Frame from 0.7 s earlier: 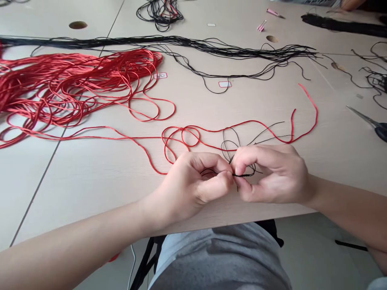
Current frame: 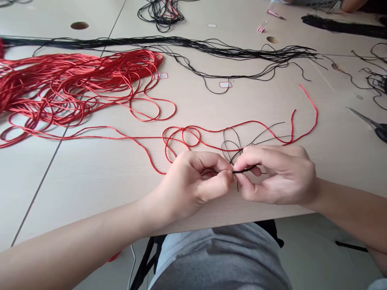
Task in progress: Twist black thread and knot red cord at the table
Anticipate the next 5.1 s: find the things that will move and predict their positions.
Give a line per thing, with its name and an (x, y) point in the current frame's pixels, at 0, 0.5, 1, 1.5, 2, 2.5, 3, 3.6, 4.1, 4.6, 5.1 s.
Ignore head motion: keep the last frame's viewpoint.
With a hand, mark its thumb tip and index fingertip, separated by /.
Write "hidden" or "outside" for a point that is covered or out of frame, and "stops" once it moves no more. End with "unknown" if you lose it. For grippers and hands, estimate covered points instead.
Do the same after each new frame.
thin black thread: (237, 170) (237, 171) (236, 174) (236, 173) (236, 173) (237, 177) (236, 174) (236, 174) (237, 178) (231, 159) (235, 161)
left hand: (231, 179)/(235, 190) (230, 180)/(232, 191) (225, 182)/(231, 192) (226, 181)/(231, 190) (228, 182)/(233, 189) (227, 184)/(237, 191) (222, 183)/(233, 189) (223, 183)/(230, 189) (225, 189)/(235, 198) (218, 163)/(220, 175) (222, 168)/(227, 168)
right hand: (240, 172)/(244, 180) (240, 172)/(246, 183) (241, 175)/(245, 184) (242, 175)/(243, 183) (243, 177)/(244, 184) (243, 179)/(247, 186) (238, 175)/(243, 184) (240, 177)/(244, 185) (239, 180)/(244, 185) (240, 163)/(237, 160) (248, 161)/(247, 166)

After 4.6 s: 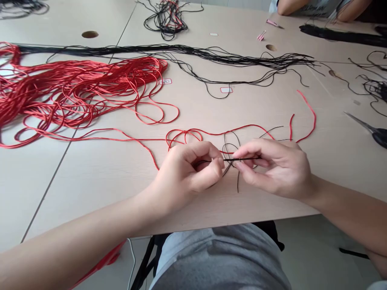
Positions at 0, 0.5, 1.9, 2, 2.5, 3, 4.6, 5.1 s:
thin black thread: (231, 160) (235, 162) (248, 151) (251, 145) (278, 153) (276, 133) hidden hidden
left hand: (218, 164)/(221, 175) (223, 169)/(227, 169) (216, 149)/(208, 158) (208, 140)/(201, 148) (168, 111)/(148, 119) (77, 71)/(52, 71) (213, 138)/(201, 153) (187, 106)/(187, 136)
right hand: (239, 164)/(237, 161) (247, 163)/(246, 167) (244, 159)/(239, 147) (243, 151)/(241, 143) (267, 119)/(262, 123) (282, 88)/(274, 101) outside/(375, 117) unknown

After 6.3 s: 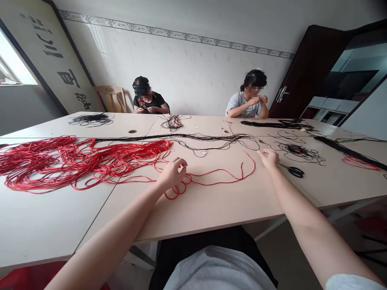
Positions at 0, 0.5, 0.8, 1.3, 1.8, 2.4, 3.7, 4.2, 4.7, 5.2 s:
red cord with knot: (183, 180) (183, 180) (183, 180) (183, 180) (186, 177) (189, 176) (192, 178) (192, 181) (195, 183) (197, 186)
left hand: (185, 168)/(187, 167) (177, 162)/(179, 160) (179, 173)/(182, 172) (184, 176)/(184, 177) (186, 175)/(185, 177) (192, 179)/(190, 174) (193, 178)/(189, 181) (193, 184)/(191, 185) (195, 185)/(193, 187) (197, 188)/(194, 190)

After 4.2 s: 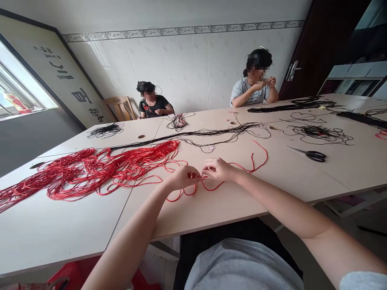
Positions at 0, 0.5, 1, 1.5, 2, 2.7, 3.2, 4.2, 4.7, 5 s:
red cord with knot: (200, 177) (203, 179) (205, 182) (199, 166) stops
left hand: (202, 180)/(201, 182) (205, 181)/(203, 183) (206, 184)/(204, 186) (200, 165)/(197, 171) (200, 168)/(198, 172) (198, 167)/(196, 171) (199, 168)/(197, 172) (199, 167)/(196, 172) stops
right hand: (203, 172)/(204, 175) (209, 160)/(210, 163) (211, 156)/(212, 159) (207, 168)/(210, 169) (223, 157)/(225, 157) (244, 174)/(237, 166) (234, 141)/(234, 139) (240, 153)/(239, 150) (221, 179)/(221, 178) (210, 179)/(209, 174)

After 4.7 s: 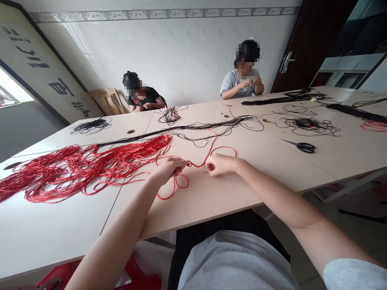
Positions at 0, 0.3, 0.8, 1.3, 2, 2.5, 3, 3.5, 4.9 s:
left hand: (189, 163)/(186, 167) (188, 162)/(185, 167) (190, 163)/(187, 167) (190, 161)/(186, 166) (193, 166)/(187, 171) (188, 158)/(188, 162) (190, 159)/(191, 163) (187, 157)/(187, 160) (182, 158)/(183, 158)
right hand: (213, 175)/(212, 174) (201, 175)/(201, 170) (196, 168)/(199, 164) (194, 170)/(197, 164) (193, 168)/(196, 168) (221, 169)/(216, 172) (193, 165)/(198, 164) (213, 201)/(215, 201) (192, 179)/(202, 180)

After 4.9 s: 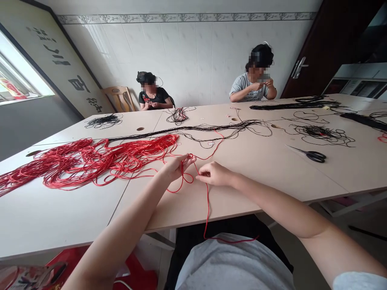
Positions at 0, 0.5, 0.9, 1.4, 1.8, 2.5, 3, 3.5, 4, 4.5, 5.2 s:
red cord with knot: (192, 158) (199, 161) (203, 168) (205, 174) (201, 167) (199, 164) (203, 164) stops
left hand: (189, 156)/(190, 157) (198, 158)/(199, 161) (204, 165)/(202, 170) (210, 174)/(206, 177) (203, 165)/(202, 170) (197, 160)/(197, 166) (204, 163)/(202, 170) (203, 163)/(202, 167) (205, 165)/(204, 167) (203, 162)/(200, 168) (203, 162)/(200, 168)
right hand: (198, 178)/(207, 180) (202, 161)/(201, 160) (207, 158)/(208, 159) (209, 156)/(209, 158) (206, 155)/(210, 155) (201, 169)/(203, 173) (206, 164)/(203, 164) (207, 164)/(204, 164) (205, 165)/(204, 165) (200, 169)/(200, 172) (203, 159)/(205, 162)

